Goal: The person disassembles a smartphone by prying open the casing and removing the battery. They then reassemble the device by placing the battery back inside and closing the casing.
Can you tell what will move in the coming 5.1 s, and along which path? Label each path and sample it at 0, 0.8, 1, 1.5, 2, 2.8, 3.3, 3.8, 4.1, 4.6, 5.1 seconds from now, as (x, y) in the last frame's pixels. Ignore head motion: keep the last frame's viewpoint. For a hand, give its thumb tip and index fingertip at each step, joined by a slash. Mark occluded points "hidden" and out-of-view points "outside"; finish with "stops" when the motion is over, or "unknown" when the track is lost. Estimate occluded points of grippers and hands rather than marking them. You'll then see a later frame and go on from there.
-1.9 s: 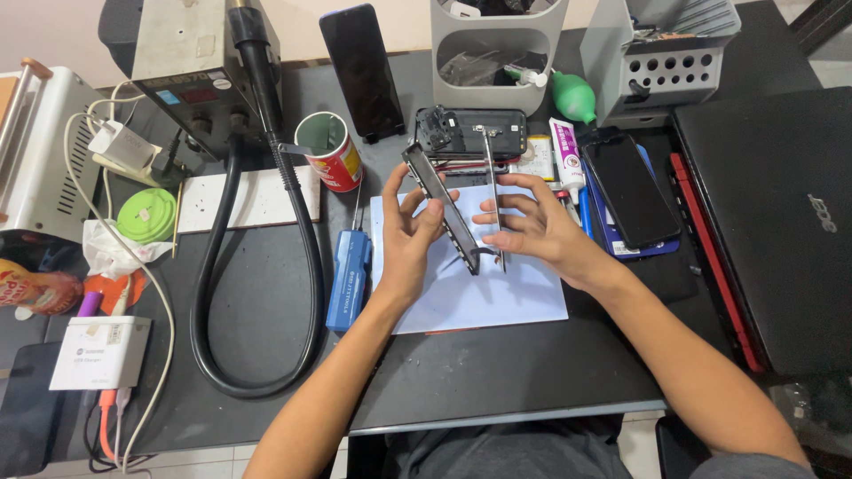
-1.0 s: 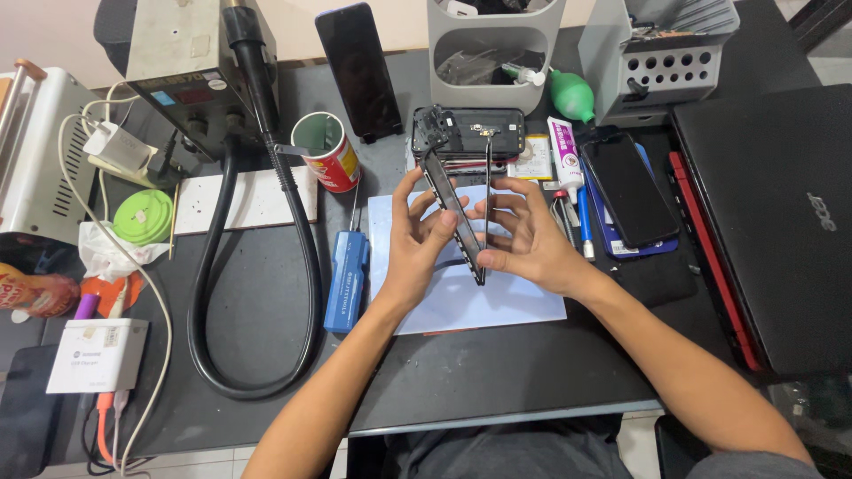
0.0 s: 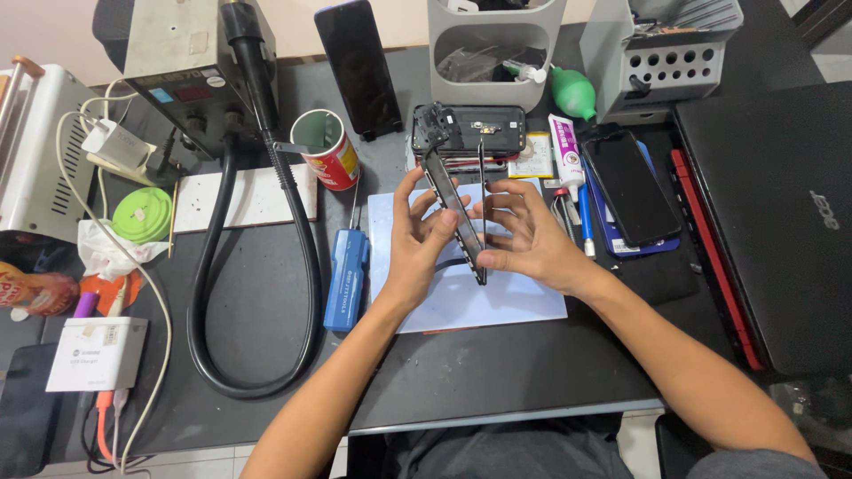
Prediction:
phone frame with gray inner plate: (454, 216) (458, 216) (458, 216) (460, 219) (463, 219) (463, 220) (454, 216) (436, 209) (433, 211) (443, 221) (444, 221)
black phone screen panel: (482, 206) (470, 213) (470, 214) (468, 216) (468, 218) (469, 219) (485, 194) (592, 115) (523, 93) (465, 111) (474, 125)
left hand: (450, 216)/(420, 169) (458, 220)/(427, 171) (460, 220)/(428, 170) (465, 226)/(436, 172) (469, 228)/(437, 170) (465, 227)/(437, 173) (450, 212)/(431, 170) (409, 187)/(422, 170) (399, 185)/(436, 178) (416, 189)/(462, 186) (415, 190)/(464, 183)
right hand: (484, 261)/(491, 188) (485, 263)/(482, 205) (484, 262)/(483, 205) (483, 271)/(479, 213) (483, 273)/(477, 211) (480, 271)/(475, 212) (496, 247)/(495, 192) (580, 150)/(588, 125) (498, 141)/(533, 81) (479, 154)/(465, 101) (487, 151)/(477, 115)

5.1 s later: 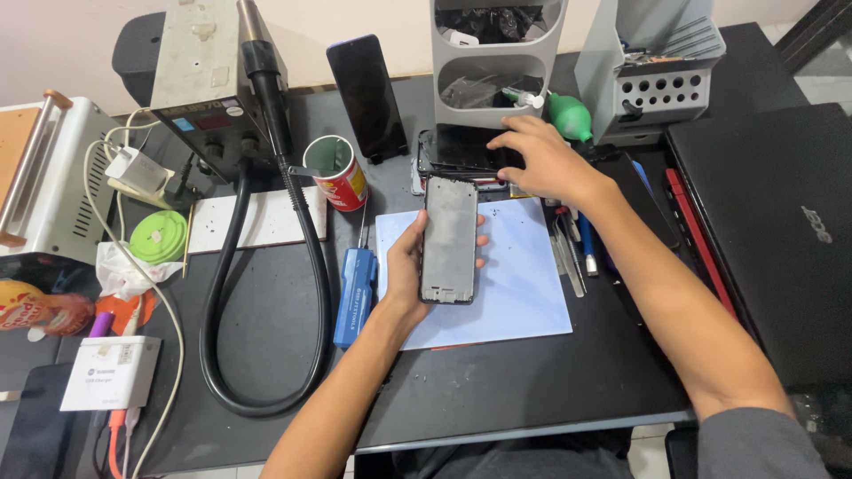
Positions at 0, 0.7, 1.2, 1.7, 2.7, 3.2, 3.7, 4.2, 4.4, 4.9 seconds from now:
phone frame with gray inner plate: (449, 239) (486, 248) (453, 225) (460, 233) (428, 231) (452, 253) (451, 257) (458, 265) (462, 264) (467, 267)
small phone circuit board: hidden hidden hidden hidden (552, 208) (546, 192) (530, 206) (527, 208) (524, 201) (524, 201)
left hand: (420, 210)/(467, 203) (470, 248)/(486, 234) (434, 221)/(439, 206) (439, 219)/(450, 211) (410, 209)/(417, 196) (444, 227)/(445, 211) (446, 233)/(449, 217) (457, 240)/(458, 227) (462, 240)/(460, 225) (472, 243)/(463, 223)
right hand: (489, 172)/(479, 138) (531, 215)/(527, 222) (498, 258)/(489, 247) (539, 199)/(539, 204) (540, 199)/(537, 198) (537, 192)/(540, 177) (529, 214)/(520, 201) (536, 222)/(520, 201) (553, 194)/(559, 173) (574, 173)/(588, 157)

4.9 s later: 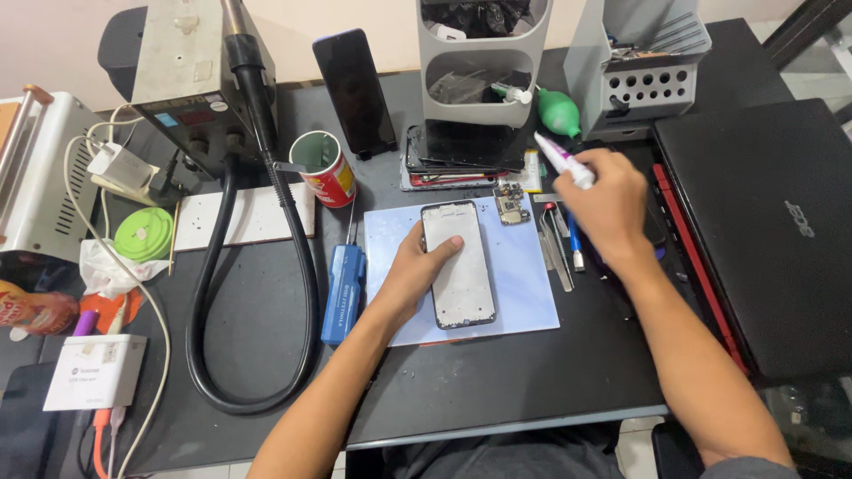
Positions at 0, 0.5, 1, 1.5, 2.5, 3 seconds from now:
phone frame with gray inner plate: (458, 263) (456, 265) (469, 275) (473, 277) (476, 291) (470, 268)
white and purple glue tube: (564, 161) (514, 181) (532, 204) (531, 199) (537, 201) (571, 182)
left hand: (462, 239)/(453, 219) (460, 240)/(450, 206) (476, 243)/(477, 248) (475, 239)/(477, 251) (472, 239)/(473, 271) (452, 220)/(468, 252)
right hand: (564, 169)/(578, 152) (531, 203)/(511, 185) (507, 228)/(505, 203) (513, 224)/(503, 203) (527, 227)/(511, 198) (575, 198)/(555, 181)

